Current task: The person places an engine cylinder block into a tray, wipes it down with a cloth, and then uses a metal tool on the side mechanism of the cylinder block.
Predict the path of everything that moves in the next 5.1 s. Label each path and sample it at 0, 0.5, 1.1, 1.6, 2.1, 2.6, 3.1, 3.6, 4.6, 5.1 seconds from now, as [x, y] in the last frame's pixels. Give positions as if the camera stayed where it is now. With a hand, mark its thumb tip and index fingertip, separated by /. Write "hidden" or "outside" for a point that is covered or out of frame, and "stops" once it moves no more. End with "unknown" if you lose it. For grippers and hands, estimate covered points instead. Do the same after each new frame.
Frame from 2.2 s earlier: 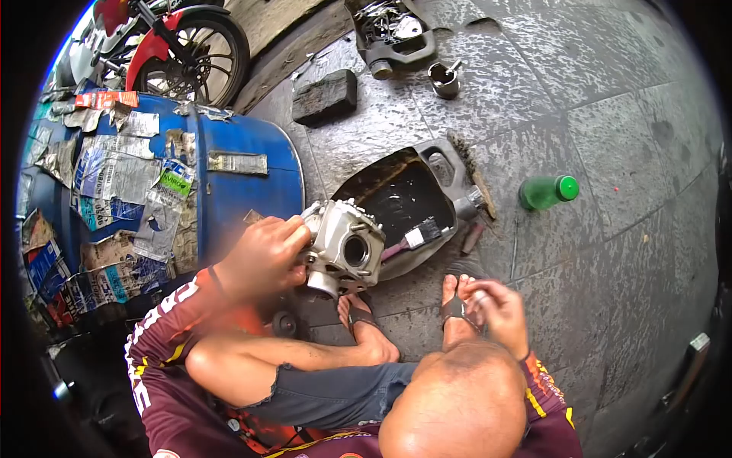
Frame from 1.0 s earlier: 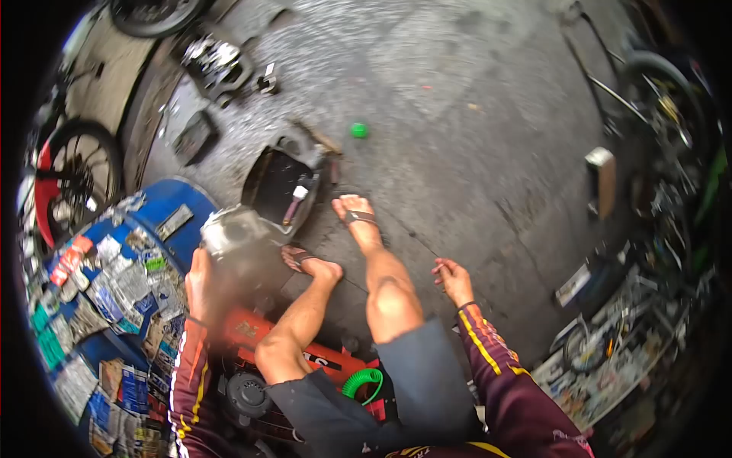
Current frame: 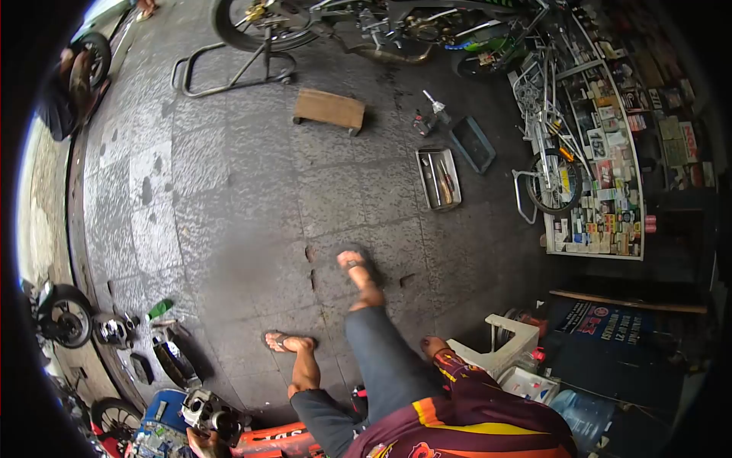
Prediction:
silver engine cylinder block: [210, 416] [296, 297] [330, 274] [364, 246] [314, 342] [313, 423] [296, 387] [265, 353] [260, 344] [262, 351]
dark blue-grey plastic tray: [472, 144] [472, 144] [468, 145] [491, 187] [388, 215] [261, 325] [256, 348] stops
left hand: [207, 428]/[195, 422] [321, 265]/[301, 270] [344, 257]/[329, 269] [380, 251]/[361, 243] [321, 362]/[308, 367] [314, 443]/[308, 448] [293, 413]/[290, 418] [262, 371]/[256, 374] [248, 357]/[242, 357] [250, 372]/[250, 369]
right hand: [420, 344]/[421, 342] [472, 193]/[475, 187] [464, 164]/[466, 159] [492, 196]/[492, 194] [413, 239]/[404, 234] [272, 331]/[269, 336] [249, 323]/[246, 327] [184, 234]/[184, 235] [195, 228]/[196, 230] [197, 240]/[198, 240]

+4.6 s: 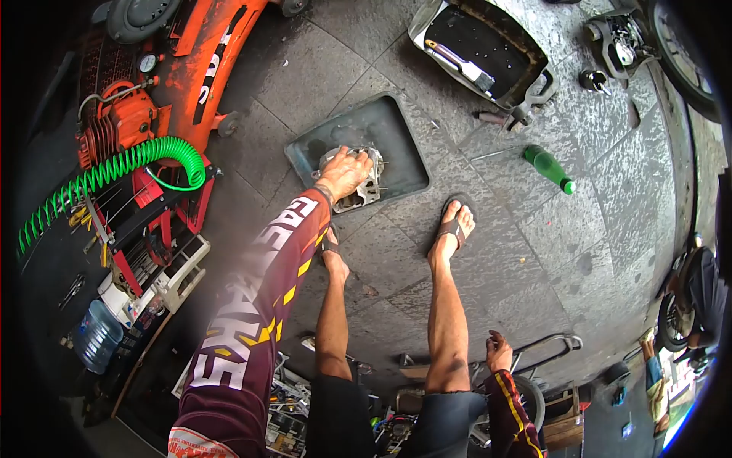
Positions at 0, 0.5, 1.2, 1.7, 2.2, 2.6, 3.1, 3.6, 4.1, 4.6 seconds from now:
silver engine cylinder block: [356, 179] [347, 168] [352, 161] [336, 166] stops
beige cloth rag: hidden hidden hidden [117, 271] [117, 271] [117, 271] [118, 274] [90, 301] [86, 374] [174, 377]
left hand: [356, 177]/[365, 166] [338, 149]/[341, 145] [343, 174]/[344, 147] [262, 271]/[325, 257] [297, 378]/[310, 374] [267, 412]/[282, 411] [136, 286]/[148, 292] [83, 320]/[83, 317] [112, 394]/[102, 377] [208, 358]/[216, 350]
right hand: [490, 341]/[491, 332] [484, 336]/[486, 327] [478, 356]/[482, 348] [425, 367]/[432, 326] [450, 370]/[468, 350] [376, 323]/[393, 302] [302, 324]/[321, 306] [303, 330]/[319, 315] [93, 337]/[96, 303] [190, 391]/[199, 373]

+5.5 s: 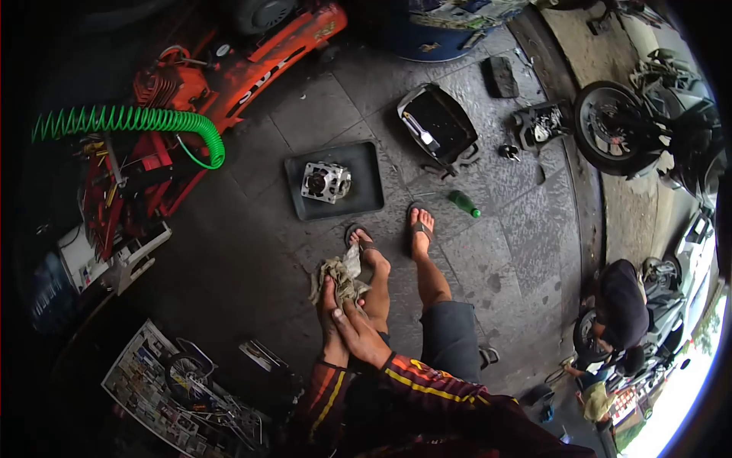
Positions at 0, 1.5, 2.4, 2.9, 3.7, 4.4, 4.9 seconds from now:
beige cloth rag: [340, 278] [363, 160] [340, 179] [337, 187] [344, 189] [340, 190] [338, 190]
left hand: [318, 290]/[334, 282] [320, 186]/[306, 175] [322, 193]/[308, 180] stops
right hand: [335, 312]/[339, 299] [364, 154]/[367, 147] [337, 172]/[339, 169] [332, 181]/[334, 180] [336, 190]/[334, 186] [335, 194]/[334, 190] [330, 187]/[330, 183]

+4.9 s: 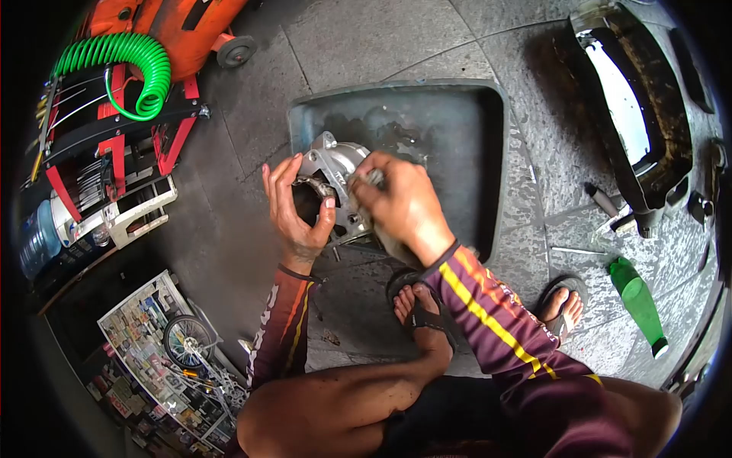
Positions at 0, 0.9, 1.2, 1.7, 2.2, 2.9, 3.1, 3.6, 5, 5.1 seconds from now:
beige cloth rag: [373, 200] [388, 188] [378, 204] [377, 183] [382, 198] [407, 194] [387, 205] [371, 177] [448, 210] [406, 251]
left hand: [333, 200]/[303, 158] [331, 201]/[302, 160] [332, 200]/[304, 158] [331, 195]/[301, 156] [331, 201]/[303, 159] [333, 201]/[305, 160] [330, 200]/[306, 158] [333, 199]/[304, 156] [340, 211]/[281, 162] [337, 304]/[253, 216]
right hand: [359, 186]/[363, 174] [387, 182]/[389, 167] [377, 216]/[368, 202] [373, 192]/[371, 174] [396, 223]/[379, 213] [399, 209]/[399, 205] [391, 217]/[391, 195] [377, 162]/[389, 156] [460, 159]/[459, 158] [421, 213]/[414, 216]

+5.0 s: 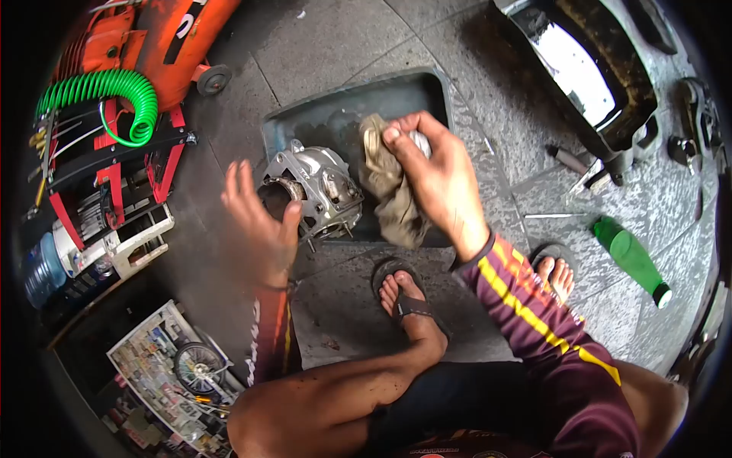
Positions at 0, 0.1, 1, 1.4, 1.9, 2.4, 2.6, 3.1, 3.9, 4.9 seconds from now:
silver engine cylinder block: [311, 192] [311, 192] [311, 192] [311, 192] [297, 195] [309, 192] [310, 185] [334, 185] stops
beige cloth rag: [390, 181] [353, 215] [292, 286] [254, 237] [303, 257] [275, 218] [273, 223] [347, 280] [308, 282] [308, 234]
left hand: [302, 199]/[250, 164] [293, 268]/[226, 205] [288, 299]/[307, 277] [241, 247]/[242, 239] [296, 264]/[293, 260] [263, 227]/[271, 206] [287, 242]/[279, 225] [343, 274]/[343, 271] [289, 281]/[288, 267] [318, 233]/[305, 225]
right hand: [390, 133]/[395, 134] [354, 179]/[354, 186] [304, 348]/[277, 304] [298, 238]/[288, 160] [302, 244]/[274, 169] [314, 245]/[282, 161] [315, 250]/[292, 153] [349, 249]/[320, 148] [336, 250]/[311, 154] unknown

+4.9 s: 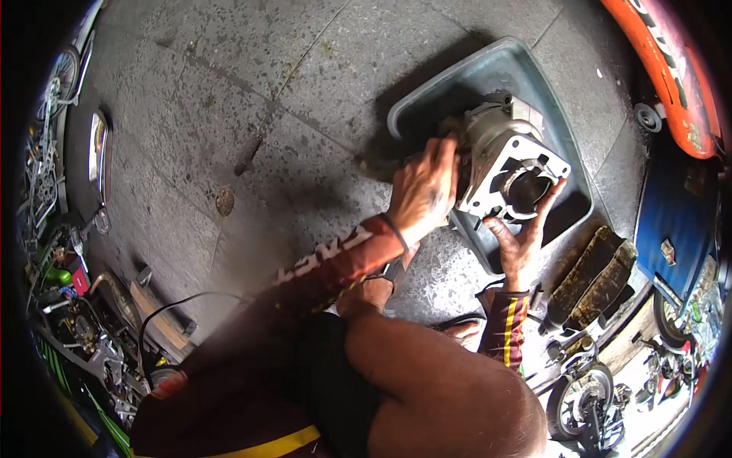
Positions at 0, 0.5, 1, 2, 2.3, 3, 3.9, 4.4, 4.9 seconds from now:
silver engine cylinder block: [511, 163] [510, 165] [496, 126] [493, 131] stops
beige cloth rag: [440, 143] [454, 244] [460, 212] [495, 343] [451, 316] [502, 341] stops
small folded brown sandpaper: [537, 298] [537, 298] [537, 298] [537, 298] [537, 298] [537, 298] [538, 296] [544, 288] [514, 256]
left hand: [455, 160]/[455, 139] [457, 210]/[462, 190] [397, 180]/[419, 159] [513, 339]/[494, 328] [460, 337]/[478, 333] [506, 298]/[511, 294] [536, 277]/[547, 269] [548, 281]/[557, 267] [537, 217]/[548, 210]

